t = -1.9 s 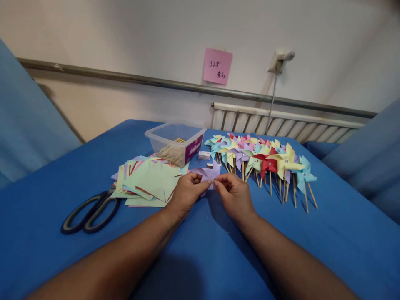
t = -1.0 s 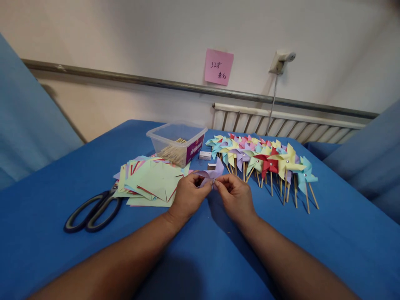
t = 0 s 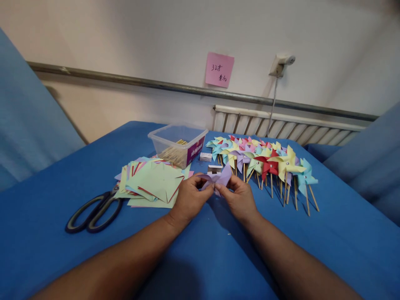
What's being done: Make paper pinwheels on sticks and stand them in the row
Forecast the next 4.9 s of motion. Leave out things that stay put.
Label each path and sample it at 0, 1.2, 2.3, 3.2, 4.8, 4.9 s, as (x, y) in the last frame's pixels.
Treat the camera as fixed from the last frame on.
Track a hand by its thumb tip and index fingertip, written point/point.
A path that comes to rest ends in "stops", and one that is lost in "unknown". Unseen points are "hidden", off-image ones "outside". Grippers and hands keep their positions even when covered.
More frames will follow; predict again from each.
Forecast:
purple paper pinwheel: (217, 178) (217, 182) (220, 181) (221, 176) (219, 196) (218, 197)
left hand: (215, 185)/(214, 184) (218, 187)/(214, 186) (218, 185)/(214, 185) (215, 184)/(211, 178) (215, 199)/(213, 199) (215, 200)/(213, 200)
right hand: (216, 185)/(216, 180) (218, 186)/(216, 183) (219, 184)/(217, 180) (225, 181)/(224, 183) (171, 124)/(174, 124) (174, 117)/(177, 120)

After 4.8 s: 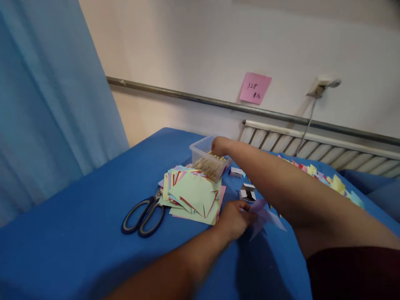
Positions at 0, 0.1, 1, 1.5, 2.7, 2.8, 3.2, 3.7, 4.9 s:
purple paper pinwheel: (262, 215) (260, 216) (261, 216) (247, 191) (255, 196) stops
wooden stick: hidden hidden hidden (258, 196) (273, 234) (273, 234) (272, 234) (272, 236) (270, 231)
left hand: (258, 217)/(255, 217) (257, 218)/(255, 218) (257, 219)/(256, 218) (251, 196)/(245, 198) (256, 199)/(250, 200) (256, 199)/(251, 201) (257, 199)/(251, 200) (256, 201)/(251, 201) (262, 202)/(252, 202)

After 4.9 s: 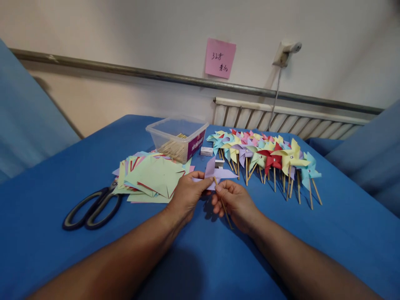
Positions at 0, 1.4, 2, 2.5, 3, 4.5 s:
purple paper pinwheel: (214, 174) (214, 175) (215, 175) (216, 173) (220, 168) (210, 177)
wooden stick: (223, 204) (224, 206) (225, 206) (225, 203) (229, 198) (207, 210)
left hand: (217, 178)/(210, 180) (217, 179)/(210, 180) (217, 179)/(211, 179) (217, 180)/(211, 174) (216, 173)/(217, 169) (213, 174)/(213, 169)
right hand: (215, 185)/(217, 194) (216, 187)/(219, 194) (216, 187)/(220, 193) (217, 186)/(221, 193) (223, 176)/(224, 189) (210, 194)/(211, 184)

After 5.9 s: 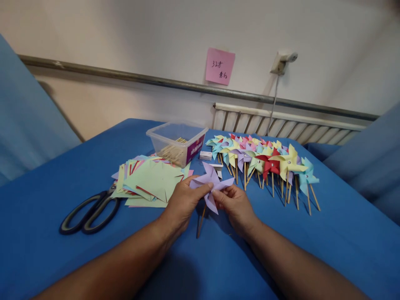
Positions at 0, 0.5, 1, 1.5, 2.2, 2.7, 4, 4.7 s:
left hand: (215, 183)/(212, 179) (215, 182)/(212, 179) (218, 186)/(214, 184) (215, 184)/(211, 180) (217, 185)/(215, 182) (217, 187)/(215, 184) (219, 187)/(216, 186) (217, 185)/(215, 179)
right hand: (214, 191)/(215, 193) (218, 186)/(219, 195) (222, 183)/(222, 191) (218, 193)/(221, 175) (219, 188)/(223, 182) (227, 181)/(219, 180) (220, 187)/(218, 182) (223, 184)/(219, 192)

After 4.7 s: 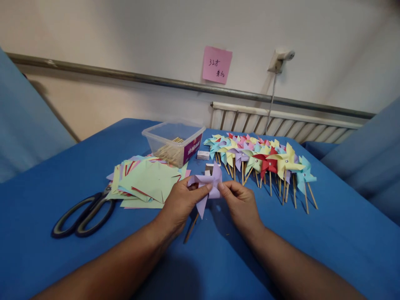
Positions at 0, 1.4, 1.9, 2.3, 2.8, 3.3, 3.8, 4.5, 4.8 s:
purple paper pinwheel: (208, 186) (206, 184) (206, 186) (207, 186) (210, 187) (217, 182) stops
wooden stick: (195, 220) (192, 217) (193, 217) (196, 219) (200, 219) (206, 218) (206, 219) (207, 216) (208, 215)
left hand: (214, 185)/(213, 180) (214, 186)/(213, 182) (216, 188)/(213, 187) (216, 188)/(215, 184) (218, 191)/(214, 184) (216, 186)/(215, 188) (217, 186)/(215, 189) (215, 185)/(216, 192) (225, 200)/(221, 196)
right hand: (220, 185)/(217, 193) (222, 186)/(217, 184) (219, 188)/(216, 189) (225, 183)/(222, 181) (215, 189)/(219, 180) (222, 184)/(223, 176) stops

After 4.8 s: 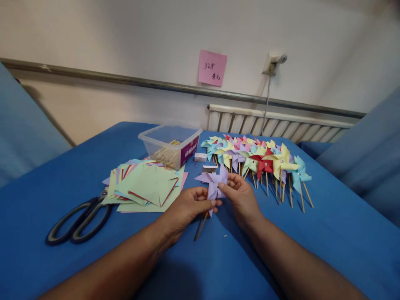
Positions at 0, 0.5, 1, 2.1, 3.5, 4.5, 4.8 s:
purple paper pinwheel: (215, 184) (210, 187) (197, 184) (196, 180) (208, 190) (194, 175) (193, 174)
wooden stick: (205, 217) (200, 221) (193, 218) (204, 213) (210, 228) (204, 205) (203, 204)
left hand: (221, 202)/(218, 199) (214, 190)/(212, 193) (203, 179)/(205, 182) (197, 177)/(196, 177) (209, 188)/(208, 183) (195, 174)/(194, 172) (195, 174)/(193, 171)
right hand: (219, 183)/(222, 178) (214, 187)/(218, 181) (212, 192)/(212, 189) (202, 201)/(201, 207) (208, 194)/(216, 189) (198, 202)/(202, 207) (199, 203)/(203, 208)

